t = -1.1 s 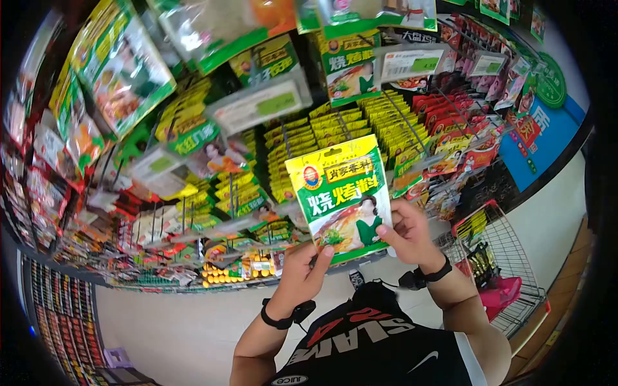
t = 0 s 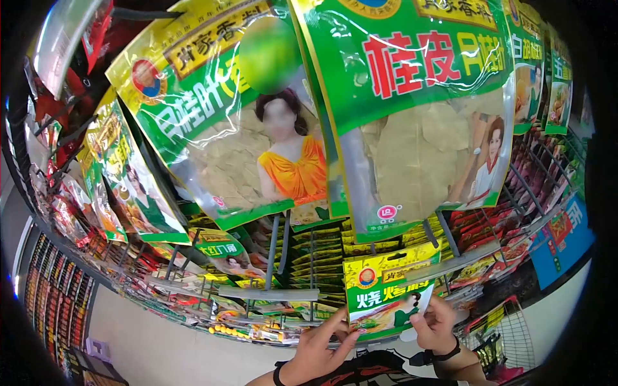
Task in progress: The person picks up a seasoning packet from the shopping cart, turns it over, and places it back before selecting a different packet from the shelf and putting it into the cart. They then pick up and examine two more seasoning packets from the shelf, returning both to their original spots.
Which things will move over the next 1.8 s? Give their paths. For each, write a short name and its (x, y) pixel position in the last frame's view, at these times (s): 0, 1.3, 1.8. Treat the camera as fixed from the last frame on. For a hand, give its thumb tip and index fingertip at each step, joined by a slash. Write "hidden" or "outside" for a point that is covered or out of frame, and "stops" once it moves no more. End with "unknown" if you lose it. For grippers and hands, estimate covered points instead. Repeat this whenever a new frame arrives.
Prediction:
yellow and green barbecue seasoning packet: (390, 292) (406, 291) (402, 292)
left hand: (359, 333)/(351, 308) (316, 240)/(314, 219) (280, 260)/(273, 229)
right hand: (413, 316)/(413, 297) (417, 325)/(424, 304) (418, 318)/(422, 299)

